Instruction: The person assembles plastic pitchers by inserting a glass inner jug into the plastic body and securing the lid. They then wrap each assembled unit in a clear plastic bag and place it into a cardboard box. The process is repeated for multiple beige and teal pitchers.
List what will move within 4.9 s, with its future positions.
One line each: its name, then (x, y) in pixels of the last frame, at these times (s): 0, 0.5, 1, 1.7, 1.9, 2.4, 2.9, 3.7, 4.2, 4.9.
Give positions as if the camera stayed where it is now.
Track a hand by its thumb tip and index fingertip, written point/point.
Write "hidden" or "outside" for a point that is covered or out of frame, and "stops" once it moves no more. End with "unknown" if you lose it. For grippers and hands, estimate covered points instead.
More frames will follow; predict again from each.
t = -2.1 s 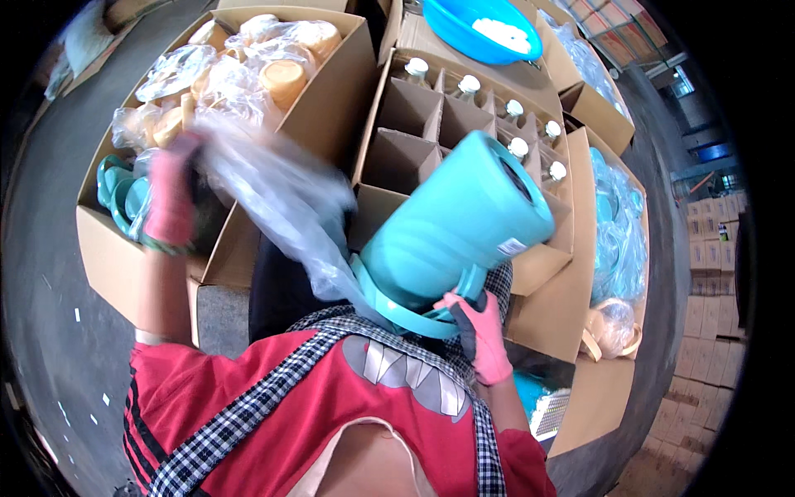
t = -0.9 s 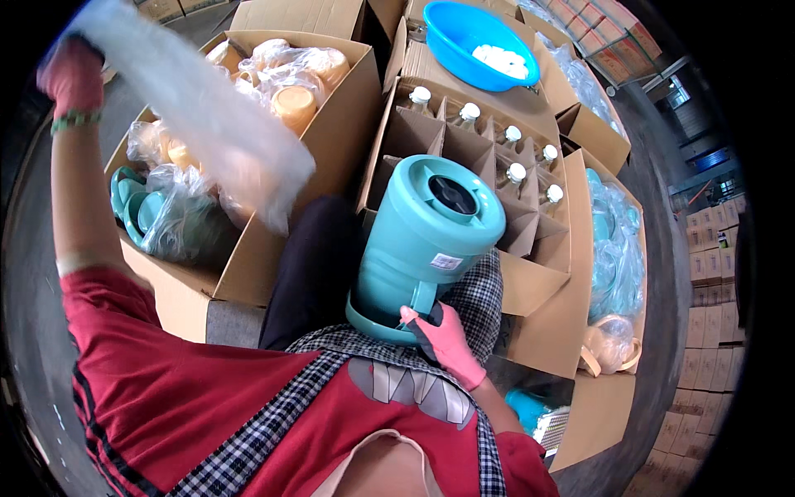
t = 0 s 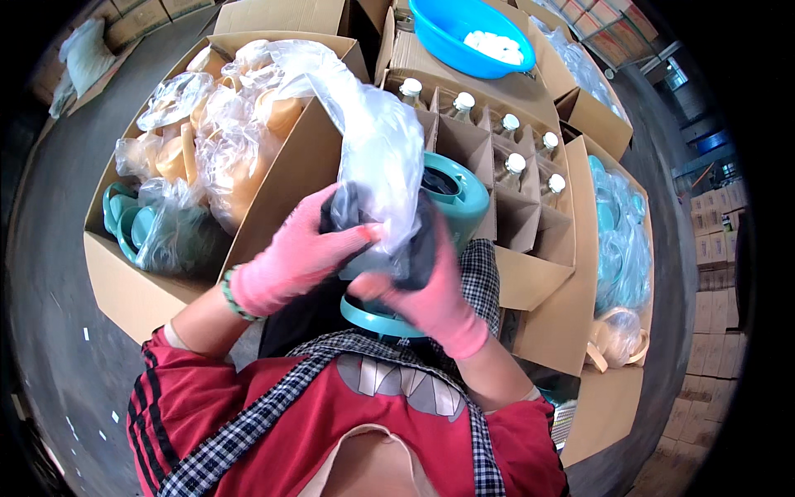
teal plastic pitcher: (450, 217) (450, 217) (450, 217) (405, 249) (432, 255) (413, 182) (139, 122) (181, 253) (139, 247) (203, 253)
clear plastic bag: (376, 155) (388, 102) (396, 131) (375, 185) (459, 173) (441, 268) (186, 218) (163, 293) (178, 243) (199, 286)
left hand: (381, 241)/(377, 203) (283, 53)/(289, 49) (367, 180)/(368, 162) (338, 345)/(341, 331) (298, 296)/(305, 296) (296, 174)/(375, 154) (64, 153)/(22, 145) (237, 294)/(193, 249) (124, 267)/(137, 274) (112, 250)/(107, 241)
right hand: (356, 288)/(406, 197) (486, 213)/(496, 169) (497, 241)/(491, 240) (398, 307)/(400, 300) (469, 270)/(464, 249) (536, 226)/(560, 207) outside (237, 225)/(224, 214) (327, 220)/(332, 188) (432, 263)/(435, 254)

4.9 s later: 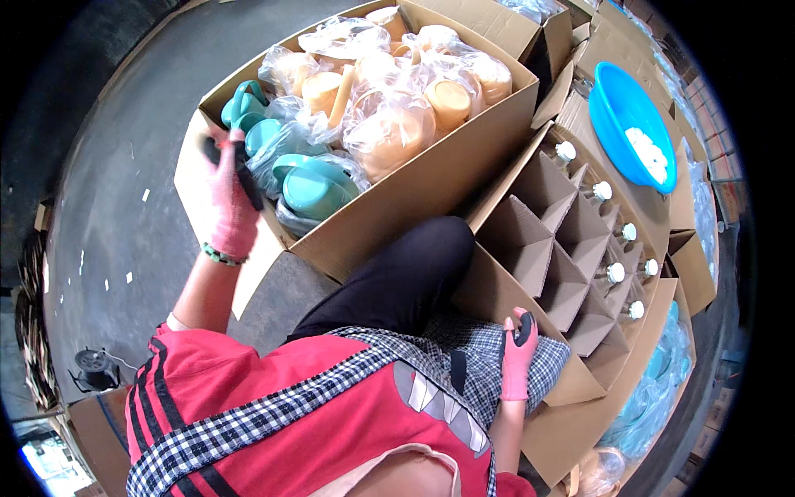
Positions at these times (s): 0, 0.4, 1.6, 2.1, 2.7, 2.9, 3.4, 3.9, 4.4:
beige plastic pitcher: (391, 134) (392, 130) (627, 238) (441, 266) (486, 265) (528, 302) (531, 350) (528, 336) (475, 334)
clear plastic bag: (386, 112) (395, 111) (571, 312) (461, 371) (448, 357) (452, 375) (481, 348) (478, 341) (457, 352)
left hand: (233, 138)/(231, 127) (371, 107)/(366, 89) unknown
right hand: (508, 321)/(515, 314) (478, 322)/(486, 315) (672, 282)/(661, 243) (480, 364)/(516, 332) (469, 373)/(511, 335) (612, 484)/(660, 406) (561, 462)/(653, 398) (619, 404)/(625, 406) (500, 370)/(546, 312)

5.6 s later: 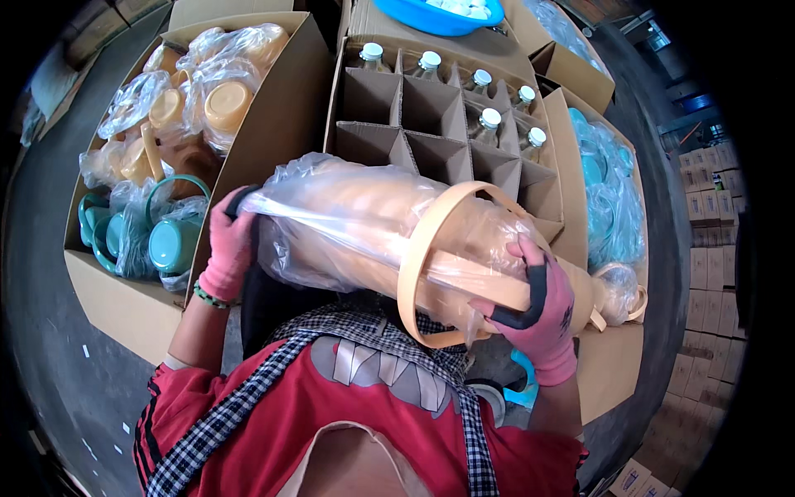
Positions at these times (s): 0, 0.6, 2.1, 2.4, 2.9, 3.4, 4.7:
beige plastic pitcher: (397, 236) (452, 124) (401, 238) (406, 223) (386, 215) (393, 218) (371, 208)
clear plastic bag: (335, 224) (328, 123) (300, 108) stops
beige screw lid with black center: hidden hidden (447, 138) (460, 139) (421, 123) (424, 92) hidden
left hand: (256, 205)/(255, 186) (272, 165)/(276, 152) (449, 147)/(425, 119) (433, 118)/(412, 110) (412, 129)/(415, 101) (412, 124)/(406, 108) (327, 117)/(342, 124)
right hand: (488, 301)/(516, 241) (506, 235)/(509, 222) (495, 128)/(474, 123) (497, 126)/(482, 123) (501, 137)/(471, 128) (481, 111)/(452, 109) (412, 143)/(414, 141)

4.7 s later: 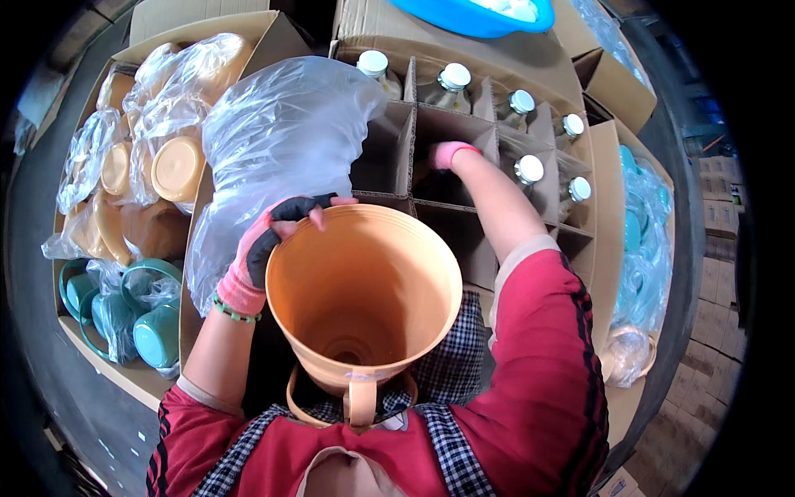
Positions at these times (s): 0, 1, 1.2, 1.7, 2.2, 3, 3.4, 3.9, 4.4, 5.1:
beige plastic pitcher: (363, 311) (389, 317) (388, 327) stops
beige screw lid with black center: hidden (517, 145) (511, 207) (336, 382) (316, 130) (365, 120) (243, 143) (116, 208) (219, 310) (222, 316)
silvery glass inner jug: (523, 178) (523, 178) (523, 178) (523, 178) (523, 178) (511, 195) (625, 210) (305, 99) (409, 297) (377, 313)
left hand: (290, 226)/(313, 232) (325, 210)/(362, 192) (278, 358)/(302, 213) (351, 480)/(283, 370) (281, 163)/(293, 135) (299, 169)/(323, 150) (260, 170)/(289, 144) (160, 142)/(180, 113) (206, 286)/(267, 233) (221, 272)/(312, 235)
right hand: (418, 167)/(421, 162) (575, 194)/(575, 179) (606, 289)/(573, 294) (395, 412)/(468, 321) (587, 167)/(576, 168) (502, 172)/(525, 156) (706, 239)/(707, 225) (475, 243)/(483, 171) (492, 275)/(525, 185) (373, 323)/(418, 270)

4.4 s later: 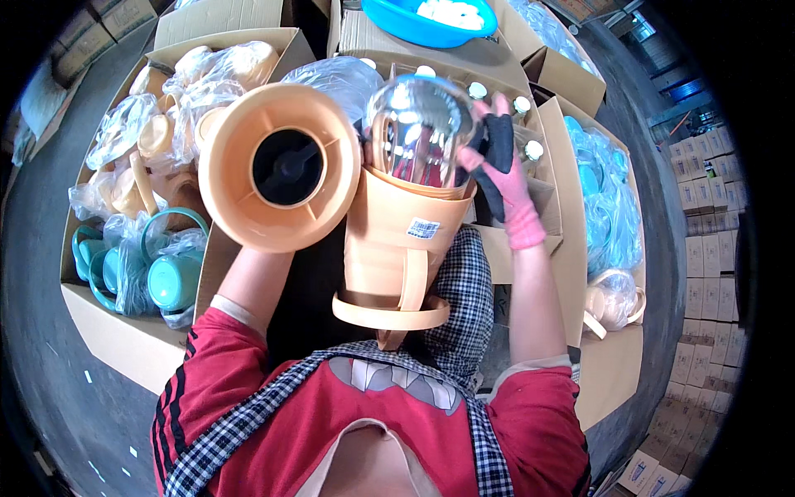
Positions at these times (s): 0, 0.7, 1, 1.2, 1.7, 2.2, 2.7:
beige screw lid with black center: (282, 168) (283, 174) (294, 148) (414, 116) (419, 158) (421, 162) (434, 166)
silvery glass inner jug: (420, 134) (397, 175) (408, 180) (413, 180) hidden hidden hidden
left hand: (283, 139)/(330, 115) (297, 131)/(357, 119) (308, 116)/(331, 92) (360, 99)/(347, 44) (385, 172)/(390, 132) (390, 155)/(387, 123) (405, 179)/(404, 137)
right hand: (470, 151)/(482, 109) (392, 199)/(420, 175) (428, 159)/(432, 152) (515, 71)/(448, 84) (498, 122)/(447, 123) (498, 126)/(453, 124) (474, 126)/(436, 135)

